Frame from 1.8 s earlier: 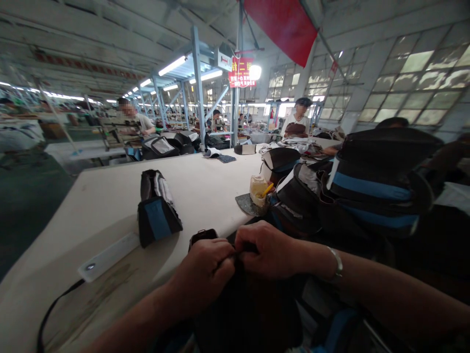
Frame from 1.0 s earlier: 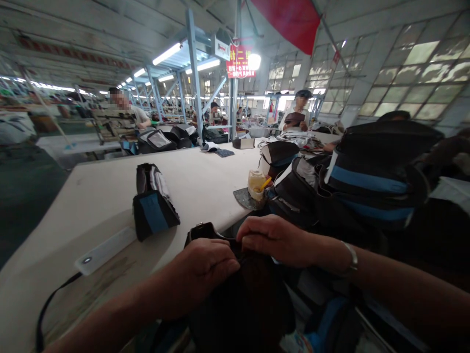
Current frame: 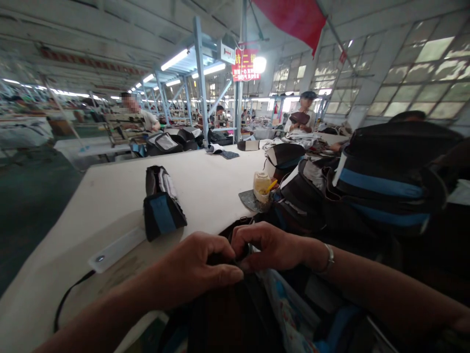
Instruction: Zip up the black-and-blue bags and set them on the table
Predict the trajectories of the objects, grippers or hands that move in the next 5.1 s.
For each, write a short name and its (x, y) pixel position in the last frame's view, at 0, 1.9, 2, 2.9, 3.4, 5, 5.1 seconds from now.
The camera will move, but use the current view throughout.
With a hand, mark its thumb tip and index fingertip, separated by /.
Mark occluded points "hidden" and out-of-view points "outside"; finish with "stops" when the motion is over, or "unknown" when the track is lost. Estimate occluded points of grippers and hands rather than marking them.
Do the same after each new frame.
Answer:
black bag with brown stripe: (228, 309) (257, 233) (256, 279) (244, 308) (251, 300) (312, 152) (312, 152)
right hand: (242, 277)/(241, 261) (253, 271)/(251, 256) (257, 270)/(257, 261) (262, 282)/(270, 281) (256, 275)/(276, 274) (293, 151)/(290, 156) (274, 161)/(273, 165)

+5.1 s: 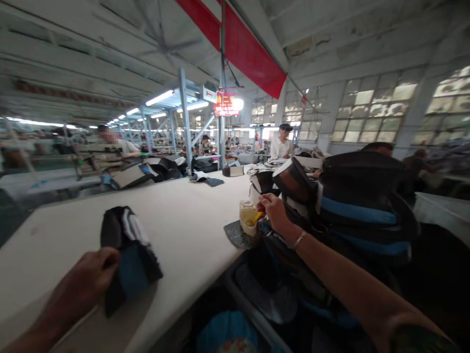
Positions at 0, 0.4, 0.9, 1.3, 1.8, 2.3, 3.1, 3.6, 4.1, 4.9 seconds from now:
black bag with blue stripe: (130, 260) (183, 339) outside outside outside outside outside outside outside outside
left hand: (119, 261)/(121, 264) (166, 332)/(149, 334) outside outside outside outside outside outside outside (174, 339)/outside
right hand: (259, 197)/(258, 200) outside/(173, 298) outside outside outside outside (252, 350)/(246, 351) outside outside (220, 344)/(228, 342)

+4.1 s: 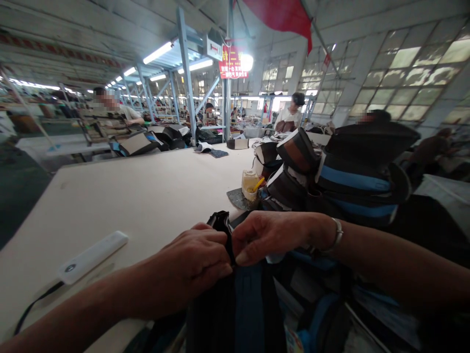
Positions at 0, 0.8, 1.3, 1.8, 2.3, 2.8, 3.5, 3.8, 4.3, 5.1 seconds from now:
black bag with blue stripe: (235, 302) (197, 299) (175, 317) (180, 313) (184, 319) (180, 331) (187, 325) (197, 319) (199, 319) (193, 311)
left hand: (233, 267)/(220, 284) (182, 243)/(171, 258) (191, 278)/(185, 281) (188, 274)/(188, 280) (187, 274)/(190, 285) (191, 281)/(178, 298) (192, 269)/(185, 287) (190, 276)/(184, 286) (196, 277)/(182, 289) (202, 268)/(195, 287)
right hand: (240, 268)/(243, 265) (215, 246)/(222, 250) (194, 279)/(198, 269) (201, 272)/(199, 268) (206, 269)/(200, 271) (210, 289)/(202, 295) (200, 289)/(223, 284) (200, 286)/(214, 280) (200, 286)/(218, 278) (221, 273)/(218, 262)

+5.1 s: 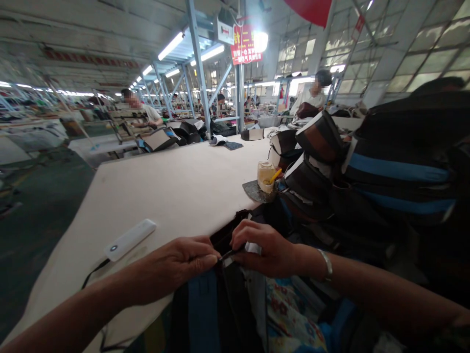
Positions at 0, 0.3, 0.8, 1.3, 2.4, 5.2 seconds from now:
black bag with blue stripe: (213, 299) (218, 305) (220, 296) (212, 295) (221, 298) (244, 246)
left hand: (220, 259)/(214, 276) (225, 265)/(216, 279) (208, 252)/(207, 265) (212, 252)/(216, 248) (234, 263)/(217, 284) (248, 223)/(244, 216)
right hand: (239, 265)/(236, 254) (230, 271)/(237, 270) (223, 265)/(245, 261) (234, 245)/(227, 237) (243, 272)/(246, 272) (246, 234)/(246, 232)

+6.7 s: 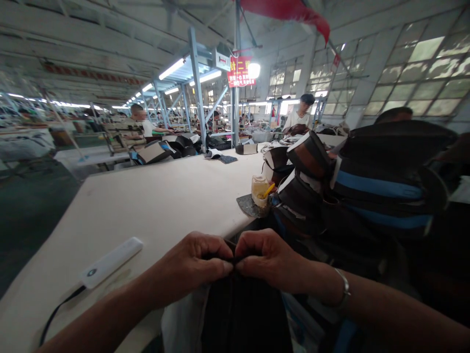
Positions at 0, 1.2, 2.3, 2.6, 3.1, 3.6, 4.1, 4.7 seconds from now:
black bag with blue stripe: (231, 309) (239, 338) (223, 318) (226, 314) (231, 311) (227, 315) (230, 318) (231, 322)
left hand: (231, 268)/(232, 274) (229, 298)/(228, 314) (244, 274)/(230, 279) (235, 277)/(229, 281) (241, 269)/(229, 279) (232, 276)/(226, 291) (239, 283)/(225, 302) (239, 285)/(219, 297)
right hand: (239, 271)/(237, 266) (265, 332)/(245, 273) (241, 276)/(241, 268) (244, 274)/(244, 270) (237, 265)/(237, 262) (246, 276)/(234, 275) (258, 247)/(241, 243) (239, 284)/(257, 282)

